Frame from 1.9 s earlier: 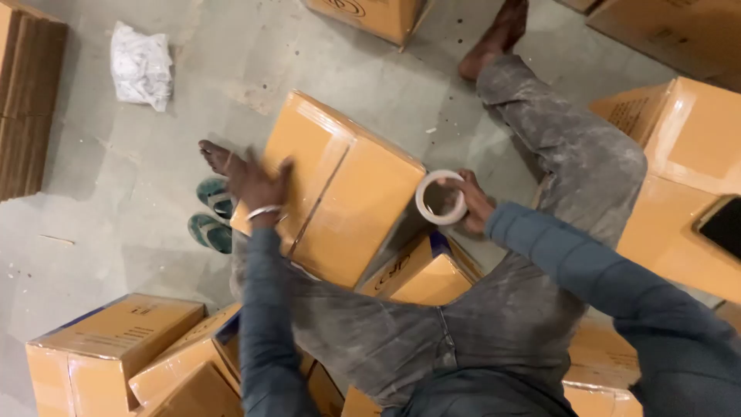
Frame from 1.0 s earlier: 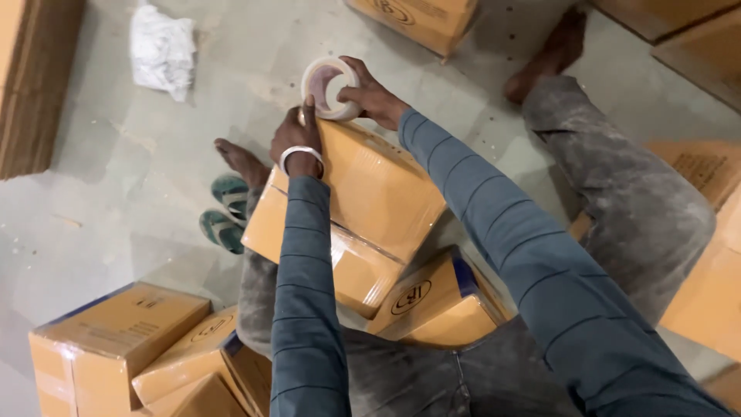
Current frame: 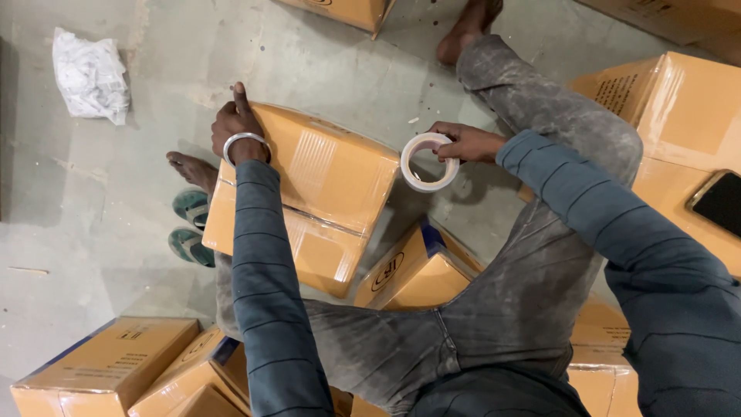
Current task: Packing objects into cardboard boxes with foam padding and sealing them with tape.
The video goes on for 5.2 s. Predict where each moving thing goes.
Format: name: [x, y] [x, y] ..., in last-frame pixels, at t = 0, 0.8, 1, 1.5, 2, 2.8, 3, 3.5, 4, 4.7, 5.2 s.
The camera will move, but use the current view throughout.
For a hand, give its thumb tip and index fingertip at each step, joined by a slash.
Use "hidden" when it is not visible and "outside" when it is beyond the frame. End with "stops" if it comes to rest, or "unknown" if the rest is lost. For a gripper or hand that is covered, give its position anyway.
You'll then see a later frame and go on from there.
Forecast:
roll of clear tape: [430, 162] [427, 196] [427, 196] [429, 197] [397, 105] [266, 78] [266, 81] [333, 120] [395, 162] [391, 205] [386, 192]
taped brown cardboard box: [308, 199] [316, 210] [318, 206] [302, 198] [290, 166] [295, 194] [296, 193] [291, 183] [287, 182] [295, 181] [256, 165]
left hand: [240, 82]/[244, 106] [282, 89]/[268, 93] [340, 130]/[303, 130] [434, 186]/[430, 154] [234, 192]/[217, 197] [241, 69]/[248, 88] [237, 64]/[241, 82] [213, 61]/[232, 96] [212, 58]/[229, 91] [289, 95]/[279, 103] [389, 169]/[378, 164]
right hand: [437, 157]/[427, 147] [425, 178]/[420, 172] [430, 174]/[425, 169] [432, 177]/[432, 165] [406, 88]/[419, 81] [273, 83]/[275, 51] [273, 83]/[273, 49] [336, 111]/[333, 86] [404, 154]/[384, 142] [386, 193]/[382, 181] [388, 173]/[375, 157]

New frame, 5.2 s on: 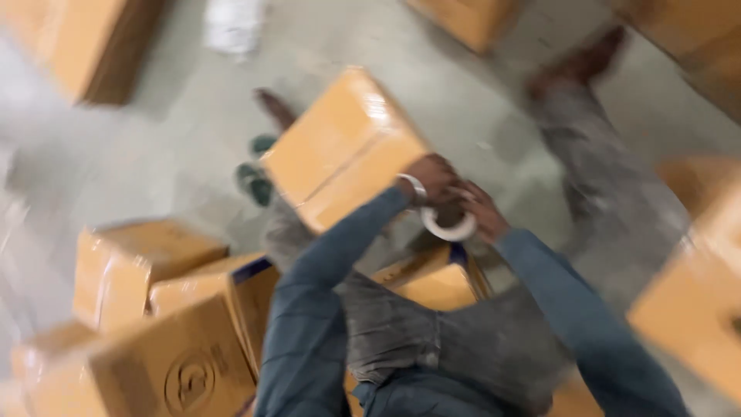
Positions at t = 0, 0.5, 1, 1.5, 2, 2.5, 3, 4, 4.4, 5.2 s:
roll of clear tape: [449, 217] [489, 198] [471, 202] [415, 212] [417, 224] [421, 227] [566, 164] [578, 53] [631, 44] outside
taped brown cardboard box: [345, 151] [380, 124] [382, 120] [328, 147] [331, 157] [333, 153] [348, 149] [403, 148] [443, 200] [453, 237]
left hand: [462, 197]/[452, 188] [505, 179]/[482, 173] [509, 169]/[489, 164] [461, 184]/[464, 180] [435, 192]/[446, 183] [437, 186]/[439, 178] [417, 192]/[438, 168] [405, 53]/[389, 45] [474, 188]/[460, 162] [464, 214]/[448, 194]
right hand: [458, 200]/[451, 181] [513, 180]/[498, 183] [493, 181]/[482, 183] [426, 186]/[413, 192] [420, 197]/[407, 199] [432, 198]/[429, 194] [585, 145]/[578, 147] [593, 69]/[589, 68] [629, 68]/[628, 66] outside

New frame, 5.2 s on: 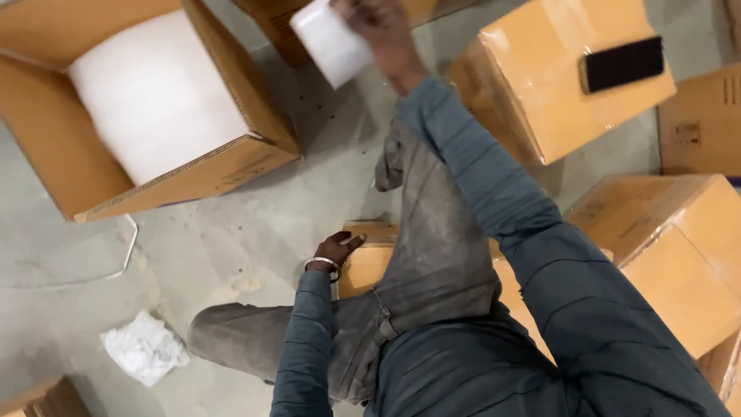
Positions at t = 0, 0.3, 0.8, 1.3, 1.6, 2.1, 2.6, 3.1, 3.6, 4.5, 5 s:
roll of clear tape: [332, 41] [518, 16] [616, 33] [595, 60] stops
taped brown cardboard box: [368, 261] [359, 254] [359, 216] stops
brown cardboard box with foam padding: [145, 104] [145, 104] [145, 104] [186, 24] [194, 59] [133, 120] [201, 122] [229, 113] [229, 101] [232, 90] [251, 84]
left hand: [364, 237]/[348, 234] [352, 229]/[337, 225] [230, 80]/[185, 39] [251, 76]/[212, 75] [208, 117]/[194, 129] [261, 181]/[236, 168] [298, 214]/[284, 211] [310, 217]/[292, 208] [313, 192]/[291, 191] [288, 124]/[238, 111] [301, 118]/[251, 101]
right hand: [346, 22]/[337, 23] [512, 15]/outside [569, 66]/[607, 13] [544, 59]/[571, 5] [412, 68]/[411, 14] [318, 163]/[295, 123] [329, 180]/[299, 148] [324, 148]/[258, 104] [325, 140]/[259, 101] [300, 112]/[256, 110] [199, 50]/[221, 59]

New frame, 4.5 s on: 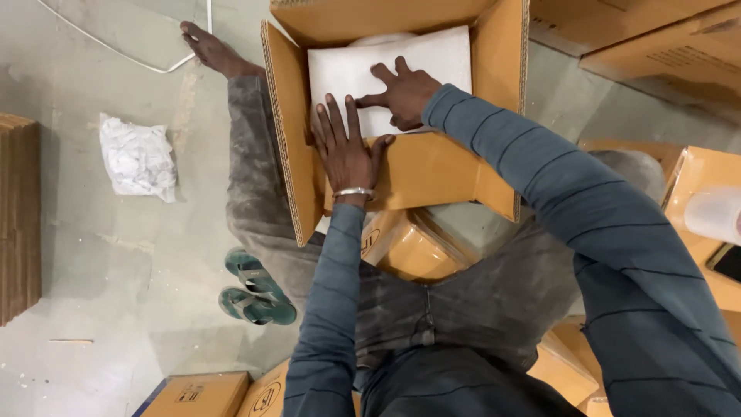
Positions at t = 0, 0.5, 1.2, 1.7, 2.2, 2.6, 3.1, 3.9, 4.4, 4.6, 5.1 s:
brown cardboard box with foam padding: [397, 110] [400, 107] [396, 102] [397, 104] [398, 113] [397, 114] [395, 118] [393, 118] [396, 114] [397, 109] [385, 122]
left hand: [393, 135]/[350, 99] [395, 124]/[354, 85] [394, 114]/[377, 80] [402, 110]/[388, 70] [401, 116]/[385, 77] [409, 135]/[401, 128] [398, 126]/[369, 91] [393, 119]/[364, 85] [391, 106]/[365, 92] [360, 65]/[349, 97] [322, 93]/[329, 119]
right hand: [400, 120]/[357, 99] [358, 33]/[370, 50] [414, 103]/[418, 127] [400, 105]/[411, 127] [373, 21]/[388, 0] [371, 59]/[371, 35] [386, 57]/[388, 41] [477, 38]/[458, 42] [427, 65]/[426, 97] [428, 60]/[429, 93] [416, 74]/[417, 103]

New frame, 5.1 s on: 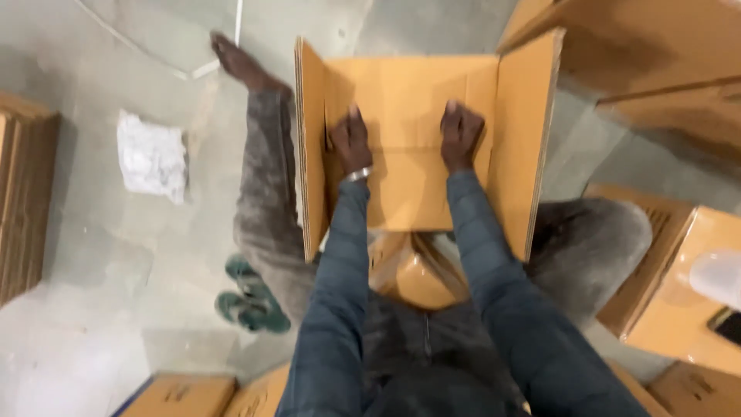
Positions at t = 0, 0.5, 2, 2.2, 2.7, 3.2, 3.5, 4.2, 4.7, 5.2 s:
brown cardboard box with foam padding: [417, 145] [426, 136] [417, 151] [411, 148] [407, 159] [385, 145] [381, 144] [391, 163] [407, 162] [400, 158]
left hand: [355, 109]/[359, 135] [445, 178]/[426, 105] [431, 167]/[428, 124] [413, 202]/[405, 168] [440, 188]/[373, 146] [390, 189]/[364, 120] [390, 190]/[364, 120] [397, 208]/[400, 143] [398, 193]/[362, 150] [388, 182]/[362, 134]
right hand: [455, 100]/[451, 128] [468, 88]/[462, 119] [466, 130]/[479, 102] [460, 125]/[473, 97] [437, 144]/[502, 99] [413, 165]/[479, 137] [371, 94]/[391, 34] [423, 123]/[473, 90] [461, 144]/[489, 99] [457, 152]/[480, 120]

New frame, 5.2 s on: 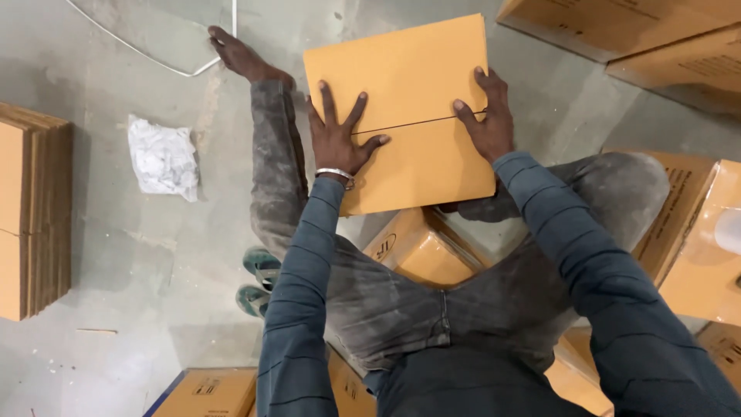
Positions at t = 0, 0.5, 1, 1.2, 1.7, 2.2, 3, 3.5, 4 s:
roll of clear tape: [728, 231] [728, 231] [728, 231] [728, 231] [728, 231] [728, 231] [728, 231] outside [363, 146]
brown cardboard box with foam padding: [402, 116] [415, 127] [413, 123] [417, 120] [411, 127] [420, 123] [361, 147] [382, 145] [427, 120]
left hand: [391, 139]/[363, 94] [418, 158]/[384, 103] [415, 167]/[385, 100] [415, 166]/[389, 101] [334, 122]/[331, 123] [337, 130]/[331, 120] [291, 171]/[300, 184] [315, 164]/[323, 173] [353, 118]/[344, 110]
right hand: [457, 107]/[477, 72] [469, 120]/[492, 94] [439, 79]/[439, 108] [408, 101]/[417, 119] [390, 108]/[407, 124] [392, 117]/[411, 132] [612, 62]/[635, 36] [725, 96]/outside [361, 131]/[375, 118]

